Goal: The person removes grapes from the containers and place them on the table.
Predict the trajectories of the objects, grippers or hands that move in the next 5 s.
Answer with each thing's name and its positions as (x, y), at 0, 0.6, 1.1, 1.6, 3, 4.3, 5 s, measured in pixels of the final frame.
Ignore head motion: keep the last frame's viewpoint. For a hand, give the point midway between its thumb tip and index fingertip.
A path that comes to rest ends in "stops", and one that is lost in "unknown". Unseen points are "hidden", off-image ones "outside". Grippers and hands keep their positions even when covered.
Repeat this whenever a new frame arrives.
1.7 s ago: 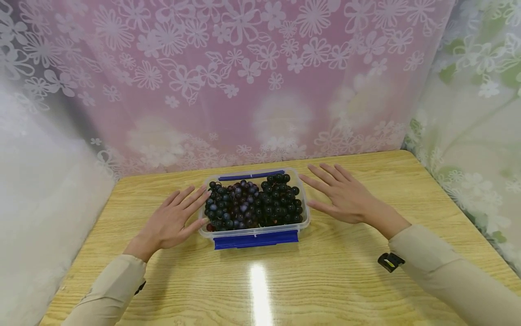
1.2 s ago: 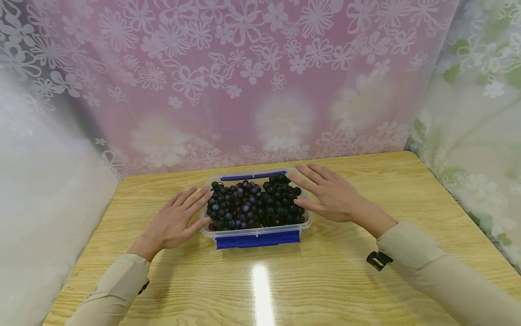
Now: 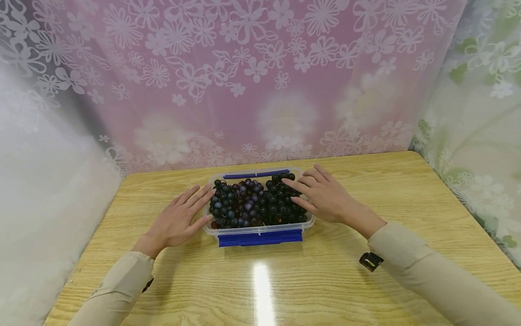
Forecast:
large bunch of black grapes: (284, 202) (284, 202) (282, 202) (282, 199) (283, 187) (319, 147) (357, 163)
right hand: (293, 190) (290, 191) (289, 190) (287, 183) (289, 156) (333, 104) (374, 124)

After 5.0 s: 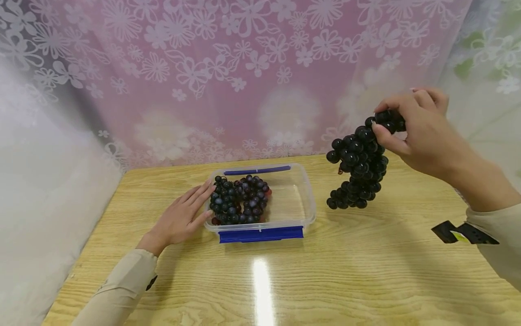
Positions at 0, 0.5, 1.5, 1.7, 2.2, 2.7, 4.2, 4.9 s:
large bunch of black grapes: (361, 160) (351, 187) (336, 194) (336, 194) (335, 196) (335, 197) (332, 192) (332, 192)
right hand: (379, 120) (365, 155) (335, 163) (332, 163) (329, 161) (328, 163) (277, 180) (266, 196)

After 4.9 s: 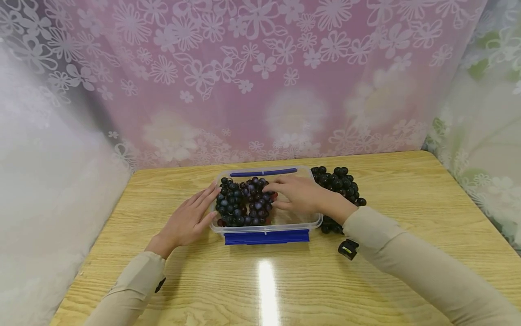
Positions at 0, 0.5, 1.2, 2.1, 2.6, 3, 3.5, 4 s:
right hand: (272, 198) (271, 201) (268, 201) (265, 198) (264, 196) (262, 195) (264, 190) (270, 180)

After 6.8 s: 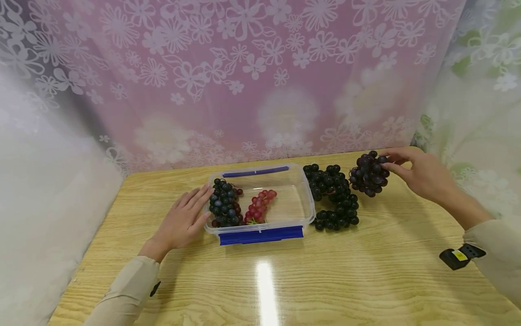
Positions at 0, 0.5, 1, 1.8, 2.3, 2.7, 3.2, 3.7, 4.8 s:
bunch of dark purple grapes: (370, 173) (368, 189) (365, 194) (353, 191) stops
right hand: (386, 160) (386, 187) (380, 195) (375, 188) (377, 186) (362, 180) (331, 176) (298, 174) (258, 195)

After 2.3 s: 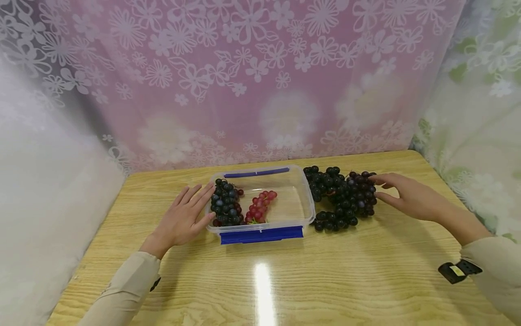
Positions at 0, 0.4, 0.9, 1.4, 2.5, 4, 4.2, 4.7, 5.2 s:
right hand: (376, 187) (362, 181) (332, 176) (299, 175) (259, 195) (264, 211) (264, 211) (265, 208) (264, 203)

